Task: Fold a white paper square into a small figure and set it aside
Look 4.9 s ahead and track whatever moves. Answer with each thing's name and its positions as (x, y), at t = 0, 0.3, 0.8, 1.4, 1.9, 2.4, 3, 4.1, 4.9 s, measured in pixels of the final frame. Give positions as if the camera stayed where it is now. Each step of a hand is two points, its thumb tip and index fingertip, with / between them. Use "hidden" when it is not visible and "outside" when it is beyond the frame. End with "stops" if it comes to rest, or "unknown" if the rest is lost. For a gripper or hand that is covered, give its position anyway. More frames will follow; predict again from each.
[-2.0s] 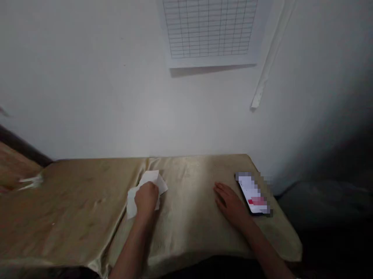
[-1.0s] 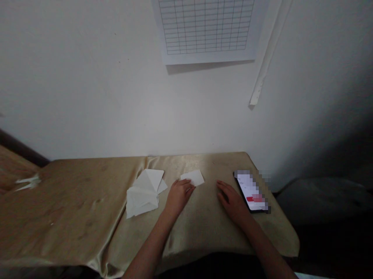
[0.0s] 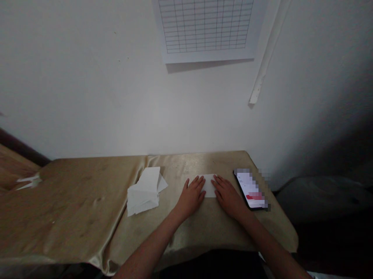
white paper square: (207, 186) (207, 183) (206, 183) (207, 184) (208, 184) (208, 183) (208, 183) (208, 180) (208, 178)
left hand: (204, 192)/(206, 181) (207, 185)/(208, 174) (207, 184)/(203, 171) (206, 184)/(207, 172) (207, 187)/(207, 175) (203, 188)/(200, 173) (205, 196)/(208, 185) (202, 183)/(201, 180) (202, 181)/(202, 169)
right hand: (217, 191)/(211, 182) (211, 182)/(207, 172) (212, 179)/(210, 168) (213, 180)/(207, 173) (213, 184)/(211, 172) (216, 182)/(215, 171) (216, 184)/(210, 178) (217, 178)/(217, 181) (218, 177)/(217, 179)

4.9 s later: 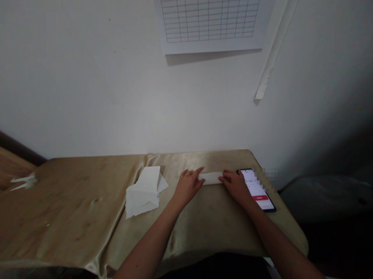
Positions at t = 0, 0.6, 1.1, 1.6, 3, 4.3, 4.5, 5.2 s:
left hand: (203, 180)/(204, 168) (203, 184)/(205, 181) (203, 184)/(205, 181) (203, 184)/(205, 180) (202, 184)/(204, 180) (203, 183)/(204, 177) stops

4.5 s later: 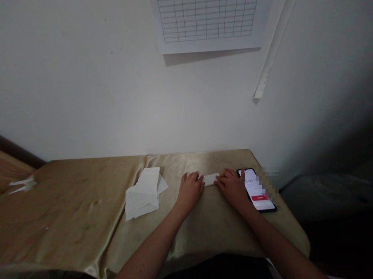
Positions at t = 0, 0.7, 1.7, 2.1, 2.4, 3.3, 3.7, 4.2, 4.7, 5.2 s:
right hand: (217, 180)/(215, 179) (217, 180)/(216, 179) (214, 181)/(218, 177) (219, 181)/(218, 176) (222, 180)/(217, 177) (225, 180)/(217, 177) (220, 181)/(217, 178) (213, 181)/(212, 176) stops

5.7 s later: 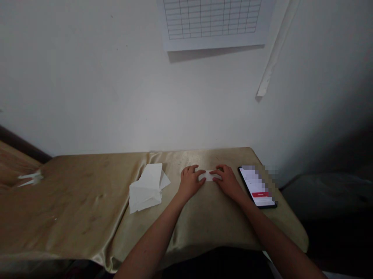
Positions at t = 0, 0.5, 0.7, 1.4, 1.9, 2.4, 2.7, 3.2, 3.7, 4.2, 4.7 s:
left hand: (204, 179)/(205, 172) (206, 178)/(204, 173) (207, 180)/(204, 173) (199, 182)/(203, 174) (198, 183)/(202, 172) (207, 181)/(202, 172) (209, 181)/(203, 172) (206, 182)/(202, 172) (200, 183)/(202, 173) stops
right hand: (214, 178)/(211, 173) (213, 179)/(211, 172) (215, 179)/(211, 172) (223, 180)/(214, 171) (227, 179)/(216, 168) (215, 180)/(215, 170) (213, 179)/(216, 170) (217, 179)/(215, 170) (222, 179)/(215, 169) (224, 178)/(215, 169) (220, 179)/(216, 169)

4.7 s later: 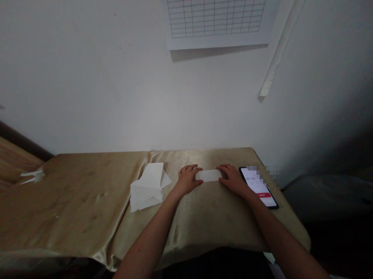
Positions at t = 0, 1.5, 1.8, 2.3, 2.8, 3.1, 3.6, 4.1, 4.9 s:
left hand: (201, 182)/(202, 169) (200, 170)/(202, 176) (202, 186)/(205, 175) (199, 182)/(201, 168) (203, 179)/(204, 173) (203, 181)/(208, 173) (204, 184)/(206, 181) (206, 193)/(207, 183) (206, 181)/(205, 179)
right hand: (221, 179)/(216, 169) (217, 176)/(216, 181) (216, 184)/(214, 177) (217, 185)/(209, 178) (217, 185)/(210, 176) (217, 187)/(210, 177) (218, 185)/(211, 180) (216, 188)/(213, 182) (218, 177)/(217, 177)

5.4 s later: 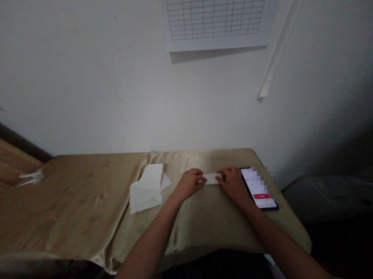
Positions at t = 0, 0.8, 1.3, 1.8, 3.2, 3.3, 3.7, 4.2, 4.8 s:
right hand: (218, 176)/(217, 174) (214, 181)/(216, 177) (217, 178)/(219, 178) (217, 178)/(218, 177) (213, 182)/(218, 177) (213, 182)/(218, 177) (216, 182)/(213, 175) (221, 182)/(215, 176) (225, 183)/(215, 176)

